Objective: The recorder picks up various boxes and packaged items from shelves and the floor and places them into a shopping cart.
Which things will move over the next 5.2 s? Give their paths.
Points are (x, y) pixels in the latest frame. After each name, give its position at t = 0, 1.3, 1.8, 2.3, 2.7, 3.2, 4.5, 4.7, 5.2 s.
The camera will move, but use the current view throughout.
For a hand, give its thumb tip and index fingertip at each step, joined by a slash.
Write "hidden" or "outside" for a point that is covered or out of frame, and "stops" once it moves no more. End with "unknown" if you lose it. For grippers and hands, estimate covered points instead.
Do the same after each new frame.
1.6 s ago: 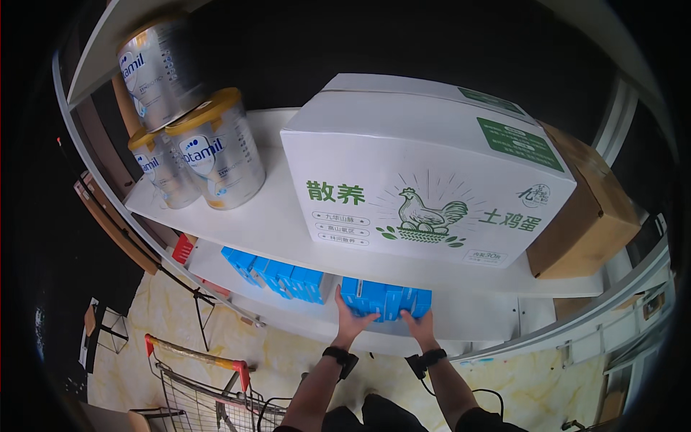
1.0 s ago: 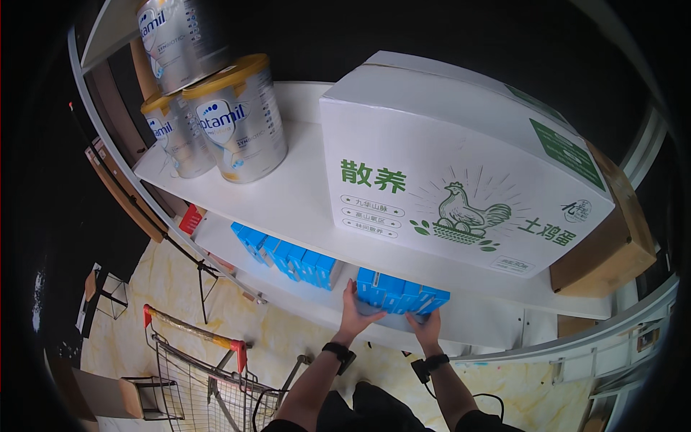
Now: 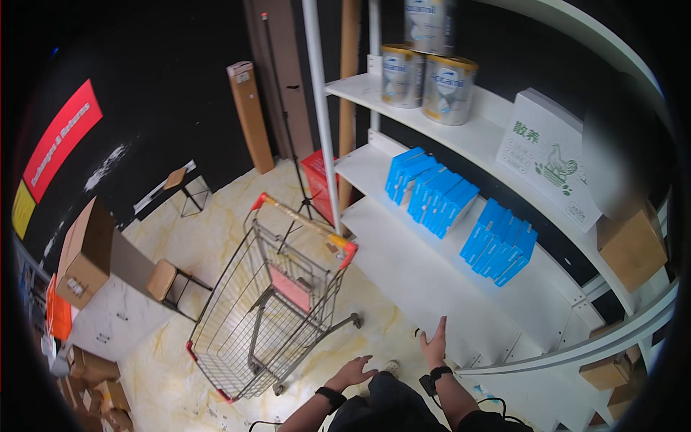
shopping cart with red trim: (270, 308) (262, 314) (256, 331) (256, 331) (256, 331) hidden hidden hidden hidden
left hand: (377, 372)/(370, 356) outside outside outside outside outside unknown
right hand: (423, 333)/(444, 317) (348, 228)/(356, 234) (307, 245)/(319, 243) (271, 289)/(281, 274) (225, 348)/(222, 328) outside unknown

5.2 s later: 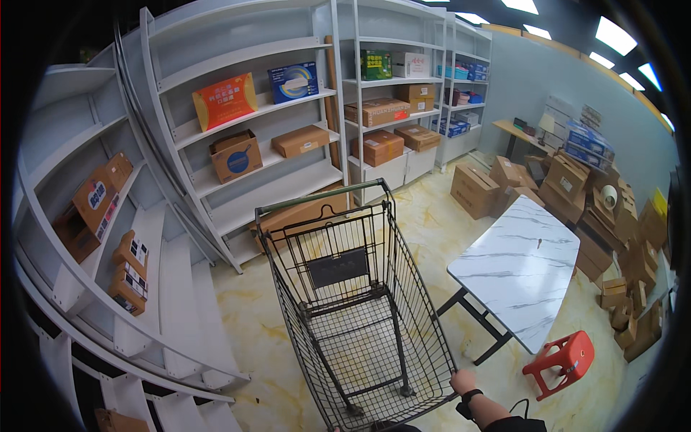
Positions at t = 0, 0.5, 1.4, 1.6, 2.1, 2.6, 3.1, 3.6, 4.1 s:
black shopping cart with green handle: (351, 313) (332, 301) (296, 286) (299, 284) (296, 277) (309, 245) (280, 229) stops
left hand: (341, 427)/(355, 428) (266, 390)/(262, 389) (332, 359)/(318, 352) (330, 348)/(321, 348) (352, 290)/(341, 287) (385, 217)/(380, 222) (404, 170)/(400, 174) (406, 153)/(404, 153) (372, 128)/(362, 129)
right hand: (452, 373)/(456, 378) (384, 385)/(391, 382) (380, 379)/(383, 378) (419, 364)/(421, 365) (408, 292)/(409, 296) (428, 263)/(431, 267) (438, 234)/(441, 238) (426, 206)/(429, 212) (421, 156)/(422, 159)

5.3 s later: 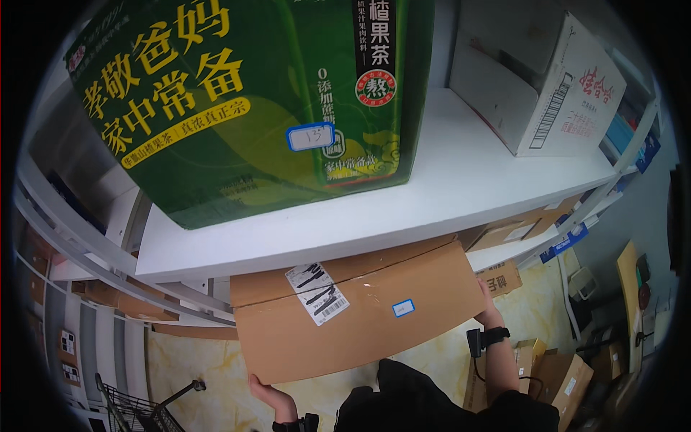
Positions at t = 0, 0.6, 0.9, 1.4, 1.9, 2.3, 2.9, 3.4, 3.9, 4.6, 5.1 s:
large flat brown ZHUAN carton: (356, 308) (359, 354) (417, 384) (532, 397) (561, 399) (573, 403) (575, 400) stops
brown carton with yellow tape: (513, 227) (513, 227) (513, 227) (513, 227) (513, 227) (513, 227) (513, 227) (513, 227) (513, 227) (513, 227) (507, 206)
left hand: (251, 375)/(259, 365) (245, 411)/(249, 400) (275, 409)/(277, 397) (432, 400)/(424, 391) (540, 356)/(530, 351) (566, 347)/(563, 345) (553, 390)/(556, 372) (538, 389)/(535, 379) (471, 402)/(465, 393) (382, 412)/(380, 409) (438, 283)/(431, 275)
right hand: (477, 281)/(463, 279) (467, 374)/(455, 369) (488, 409)/(474, 403) outside outside outside outside outside (531, 408)/(541, 408) (504, 330)/(503, 319) (560, 211)/(561, 209)

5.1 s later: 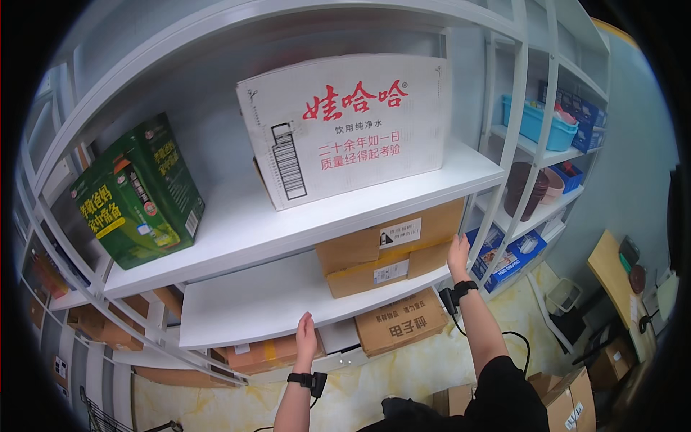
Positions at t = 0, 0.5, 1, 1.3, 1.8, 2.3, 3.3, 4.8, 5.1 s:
brown carton with yellow tape: (389, 246) (402, 251) (410, 305) (455, 354) outside (594, 428) (578, 430) stops
white Wahaha water carton: (345, 127) (345, 127) (345, 127) (345, 127) (345, 127) (345, 127) (345, 127) (374, 151) (587, 221)
left hand: (315, 321)/(313, 316) (329, 282)/(326, 272) (326, 363)/(314, 344) (347, 380)/(348, 356) outside/(500, 402) (559, 423)/(572, 400) (395, 410)/(395, 399) (321, 249)/(275, 219) (443, 379)/(384, 303)
right hand: (457, 236)/(465, 234) (471, 237)/(462, 235) (505, 331)/(496, 327) (529, 399)/(527, 386) outside unknown

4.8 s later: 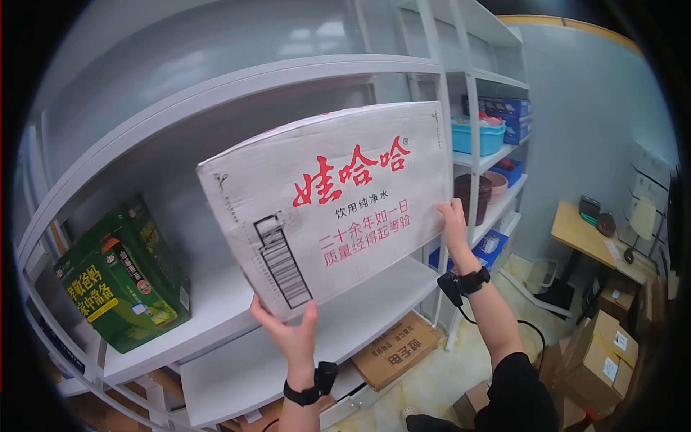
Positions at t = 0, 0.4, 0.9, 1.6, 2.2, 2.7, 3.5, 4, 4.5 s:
white Wahaha water carton: (335, 205) (515, 201) (667, 264) (571, 309) (561, 309) stops
green hawthorn tea carton: (121, 279) (121, 279) (121, 279) (121, 279) (121, 279) (121, 279) (121, 279) (127, 244) (131, 255)
left hand: (314, 299)/(265, 283) (459, 357)/(388, 319) (617, 328)/(605, 290) (502, 344)/(505, 318) (314, 402)/(307, 400) outside (126, 290)/(117, 288) (118, 290)/(114, 286) (115, 309)/(118, 296)
right hand: (437, 208)/(443, 204) (622, 254)/(618, 242) unknown

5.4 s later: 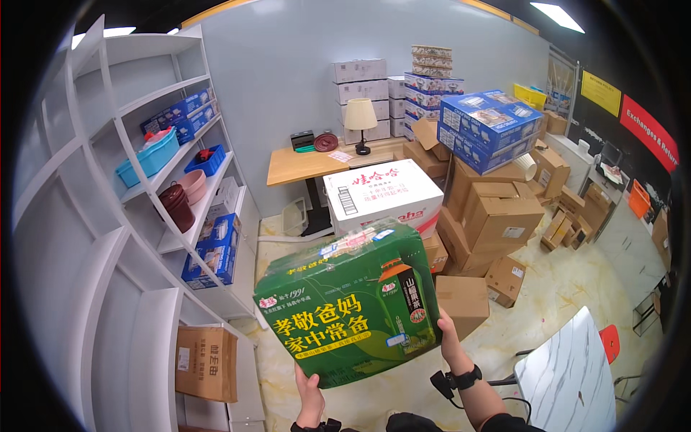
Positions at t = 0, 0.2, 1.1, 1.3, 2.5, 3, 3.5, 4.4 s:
green hawthorn tea carton: (351, 308) (363, 259) (386, 156) (386, 157) (385, 167) stops
left hand: (316, 374)/(305, 351) (325, 336)/(305, 310) (361, 198)/(343, 174) (356, 205)/(338, 184) (350, 214)/(338, 204) (336, 216)/(320, 206) (320, 271)/(312, 273) (346, 385)/(338, 388)
right hand: (441, 320)/(427, 300) (447, 288)/(434, 268) (432, 175)/(432, 170) (422, 191)/(429, 179) (425, 201)/(428, 188) (431, 211)/(439, 186) (437, 226)/(453, 209) (422, 328)/(424, 327)

